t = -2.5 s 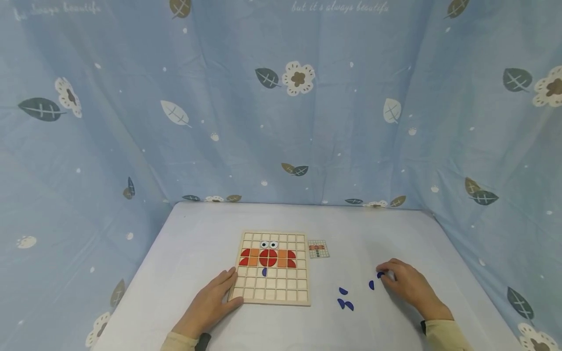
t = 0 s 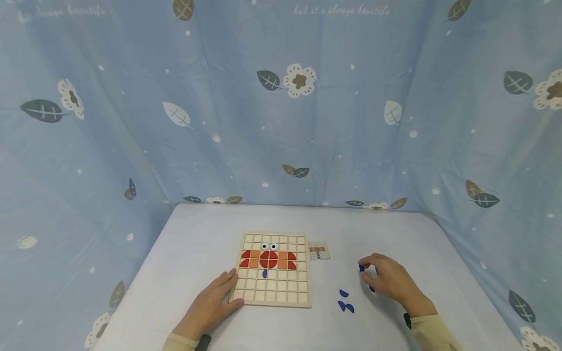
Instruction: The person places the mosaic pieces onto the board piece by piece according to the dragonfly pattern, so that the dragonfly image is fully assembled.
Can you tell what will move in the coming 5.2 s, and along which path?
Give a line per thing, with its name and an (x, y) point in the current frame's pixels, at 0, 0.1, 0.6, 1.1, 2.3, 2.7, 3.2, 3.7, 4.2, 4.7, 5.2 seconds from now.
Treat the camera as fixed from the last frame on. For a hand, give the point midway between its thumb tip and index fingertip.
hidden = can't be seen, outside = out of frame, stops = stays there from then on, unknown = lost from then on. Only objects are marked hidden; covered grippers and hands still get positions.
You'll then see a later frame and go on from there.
blue semicircle mosaic piece: (362, 268) (358, 266) (339, 264) (315, 264) (275, 272) (271, 272) stops
right hand: (361, 273) (357, 273) (337, 270) (313, 269) (270, 277) (266, 277) (266, 277) (265, 277) (265, 276) (287, 270) (338, 276)

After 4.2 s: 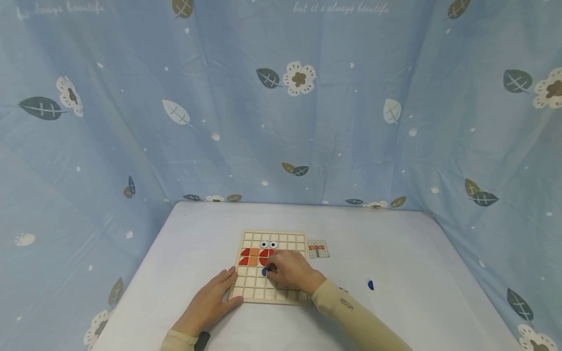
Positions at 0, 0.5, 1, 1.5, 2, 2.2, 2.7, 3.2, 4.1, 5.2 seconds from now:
blue semicircle mosaic piece: (371, 285) (371, 285) (371, 285) (371, 285) (371, 284) (371, 284) (370, 285) (368, 281) (329, 274) (280, 267)
right hand: (264, 274) (286, 268) (336, 274) (371, 284) (372, 290) (373, 292) (372, 293) (370, 289) (331, 280) (278, 272)

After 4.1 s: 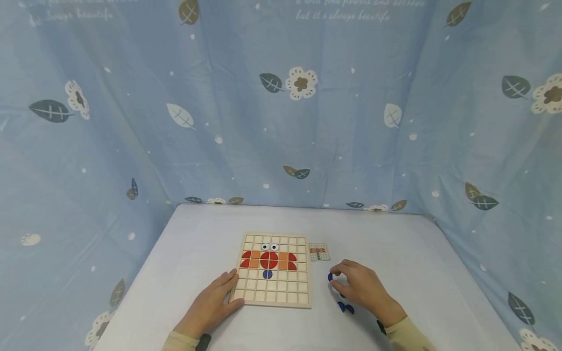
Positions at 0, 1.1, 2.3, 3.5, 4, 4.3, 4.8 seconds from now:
blue semicircle mosaic piece: (330, 277) (281, 270) (264, 283) stops
right hand: (331, 283) (279, 274) (261, 289) (269, 285) (294, 288) (315, 285) (342, 287)

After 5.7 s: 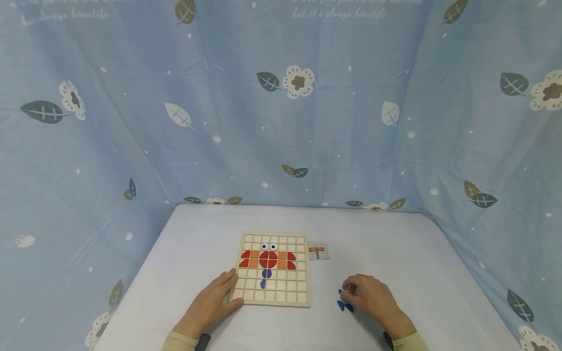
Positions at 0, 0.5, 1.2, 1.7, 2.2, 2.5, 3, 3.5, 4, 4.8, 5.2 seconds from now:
blue semicircle mosaic piece: (342, 292) (341, 291) (340, 290) (337, 288) (338, 289) (335, 286) (322, 276) (309, 271) (290, 271) (273, 278) (270, 280)
right hand: (342, 298) (341, 298) (338, 297) (335, 295) (335, 295) (332, 293) (319, 282) (306, 276) (286, 275) (268, 284) (264, 290)

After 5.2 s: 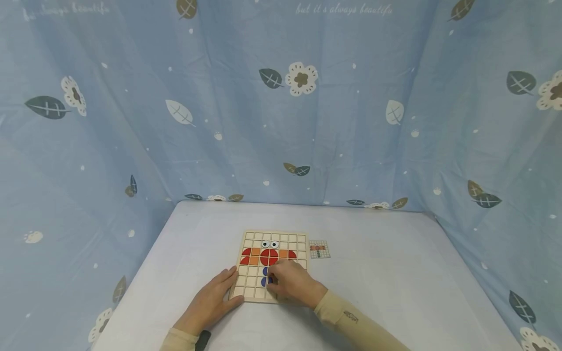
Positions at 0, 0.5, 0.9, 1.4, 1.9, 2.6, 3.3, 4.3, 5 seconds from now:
right hand: (265, 288) (264, 287) (266, 283) (288, 266) (314, 274) (346, 307) stops

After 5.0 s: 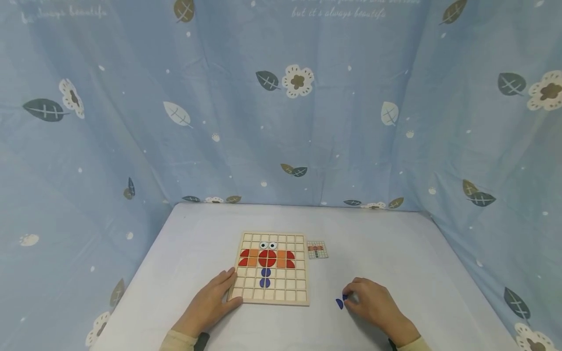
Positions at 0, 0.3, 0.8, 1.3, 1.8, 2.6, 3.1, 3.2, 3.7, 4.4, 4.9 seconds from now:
blue semicircle mosaic piece: (346, 296) (345, 297) (344, 293) (329, 282) (312, 274) (284, 274) (268, 280) (265, 282) (263, 290) stops
right hand: (345, 305) (345, 305) (343, 300) (329, 288) (311, 278) (282, 278) (264, 284) (262, 287) (258, 296) stops

